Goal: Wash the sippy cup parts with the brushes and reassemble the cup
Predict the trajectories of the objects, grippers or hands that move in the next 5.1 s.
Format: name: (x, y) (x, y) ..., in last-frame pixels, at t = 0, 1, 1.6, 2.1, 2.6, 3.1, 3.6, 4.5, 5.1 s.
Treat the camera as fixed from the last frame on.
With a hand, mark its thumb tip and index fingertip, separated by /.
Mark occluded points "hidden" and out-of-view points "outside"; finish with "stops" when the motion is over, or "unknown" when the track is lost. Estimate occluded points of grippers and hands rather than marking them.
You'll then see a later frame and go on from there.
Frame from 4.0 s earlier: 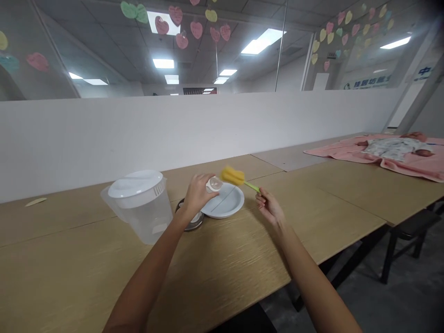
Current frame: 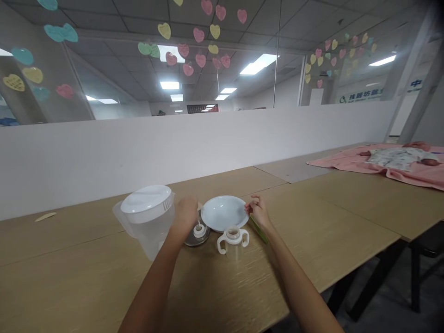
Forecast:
thin wire straw brush: (237, 212) (241, 202) (235, 204) (230, 205) (229, 206) (229, 206) (230, 206) (236, 205) (232, 205)
clear straw with white weight: (199, 220) (231, 205) stops
left hand: (198, 209)/(199, 208) (230, 206)/(234, 206) (229, 206)/(231, 204) (226, 207)/(231, 205) (224, 207)/(229, 206) (224, 206)/(229, 210) (225, 207)/(231, 210) (232, 207)/(237, 211) (229, 206)/(234, 206)
right hand: (250, 203)/(252, 197) (249, 197)/(249, 196) (239, 202)/(239, 202) (237, 207)/(233, 202) (258, 204)/(235, 196) (256, 203)/(234, 199) (256, 201)/(235, 204) (239, 207)/(244, 207) (234, 207)/(234, 205)

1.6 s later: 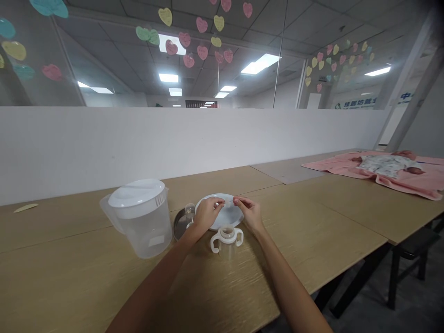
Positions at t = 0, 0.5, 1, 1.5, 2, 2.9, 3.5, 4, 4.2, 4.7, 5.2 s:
thin wire straw brush: (230, 203) (224, 204) (223, 205) (224, 205) (224, 205) (231, 204) (227, 203) (242, 202) (248, 201) (245, 208) (240, 208)
clear straw with white weight: (222, 203) (222, 203) (221, 204) (223, 204) (223, 205) (228, 204) (225, 203) (228, 198) (228, 198) (218, 204) (221, 214)
left hand: (223, 205)/(226, 203) (221, 205)/(226, 204) (218, 205)/(223, 205) (218, 205)/(224, 208) (219, 205)/(226, 208) (227, 206)/(232, 210) (223, 204)/(229, 205) (225, 203)/(228, 203) (225, 203)/(229, 203) (217, 201)/(219, 204) (221, 214)/(222, 217)
right hand: (234, 201)/(234, 201) (232, 206)/(228, 201) (254, 203)/(231, 195) (252, 203)/(229, 197) (252, 200)/(230, 202) (234, 206)/(238, 207) (229, 206)/(228, 204) (251, 194)/(250, 200) (268, 191)/(267, 199) (266, 196)/(264, 203) (259, 197)/(257, 204)

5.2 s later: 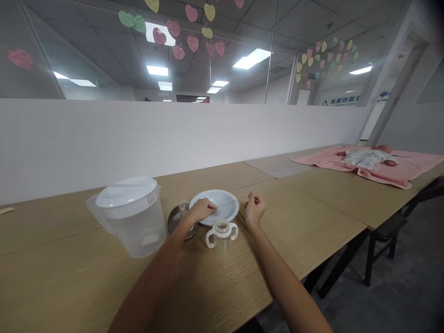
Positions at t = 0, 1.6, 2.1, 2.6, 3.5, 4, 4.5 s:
thin wire straw brush: (234, 203) (226, 204) (215, 210) stops
clear straw with white weight: (216, 210) (220, 238) (220, 238) hidden hidden hidden hidden
white screw lid with spout: hidden (190, 225) (193, 197) (226, 198) (229, 223) (223, 223) (220, 225)
left hand: (216, 210)/(217, 213) (191, 218)/(191, 215) (188, 196)/(189, 197) (227, 203)/(229, 204) (222, 241)/(226, 222) (221, 238)/(214, 220) (221, 238)/(214, 218)
right hand: (253, 192)/(251, 199) (243, 197)/(240, 200) (249, 192)/(248, 188) (220, 194)/(221, 189) (220, 224)/(228, 214) (219, 223)/(220, 213) (216, 228)/(219, 218)

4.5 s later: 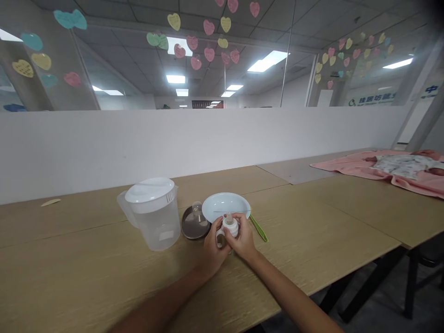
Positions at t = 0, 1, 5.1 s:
right hand: (226, 229)/(230, 219) (233, 227)/(231, 212) (230, 223)/(225, 229)

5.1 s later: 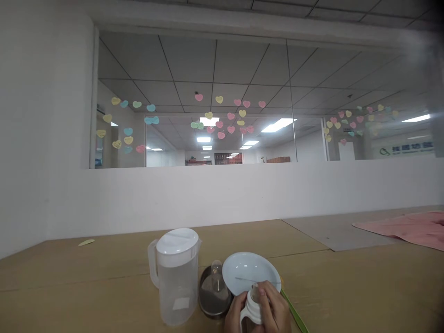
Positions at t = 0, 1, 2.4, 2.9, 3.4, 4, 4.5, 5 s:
clear sippy cup with white handles: (251, 319) (254, 322) (256, 322) (256, 321) (258, 321) (256, 320) (259, 321) (261, 324)
white screw lid with spout: (256, 300) (257, 302) (259, 301) (258, 296) (260, 299) (258, 296) (261, 301) (263, 307)
clear dome cap: (217, 273) (217, 273) (223, 272) (250, 262) (259, 289) (257, 287) (262, 290) (265, 295)
left hand: (262, 327)/(251, 293) (261, 321)/(253, 291) (219, 275)/(222, 260) (247, 272)/(245, 258) (264, 301)/(263, 281) (261, 306)/(256, 281) (268, 328)/(254, 285) outside/(256, 290)
right hand: (261, 292)/(255, 301) (255, 307)/(259, 294) (247, 308)/(257, 294) (250, 306)/(262, 275) (255, 303)/(262, 274) (253, 299)/(260, 275) (261, 299)/(263, 274) (263, 303)/(265, 275)

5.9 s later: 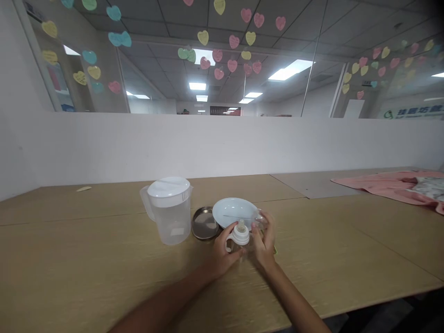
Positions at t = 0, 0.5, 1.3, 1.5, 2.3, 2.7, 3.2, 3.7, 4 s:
white screw lid with spout: (241, 233) (238, 232) (242, 232) (242, 232) (243, 231) (243, 231) (252, 195) (251, 202) (242, 211)
clear dome cap: (259, 221) (245, 218) (228, 216) stops
right hand: (255, 226)/(260, 213) (247, 227)/(238, 222) (238, 234)/(240, 227) (236, 233)/(239, 228) (253, 224)/(250, 214) (239, 238)/(238, 225) (255, 197)/(251, 194) (251, 200)/(251, 200) (241, 209)/(242, 207)

